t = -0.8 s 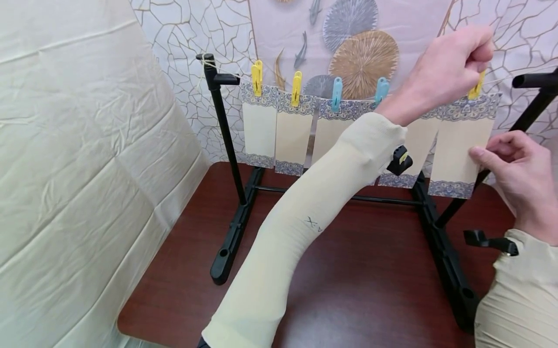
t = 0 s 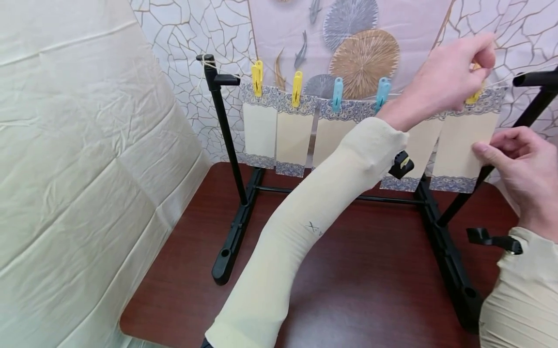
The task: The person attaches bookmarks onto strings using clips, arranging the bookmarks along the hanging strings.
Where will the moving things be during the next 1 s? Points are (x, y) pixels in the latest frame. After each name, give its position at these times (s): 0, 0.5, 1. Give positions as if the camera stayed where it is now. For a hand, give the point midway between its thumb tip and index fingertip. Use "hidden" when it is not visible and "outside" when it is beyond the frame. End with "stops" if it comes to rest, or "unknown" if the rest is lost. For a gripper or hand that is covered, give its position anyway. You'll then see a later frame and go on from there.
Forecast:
left hand: (486, 73) (468, 71) (404, 92)
right hand: (484, 146) (494, 162) (495, 175)

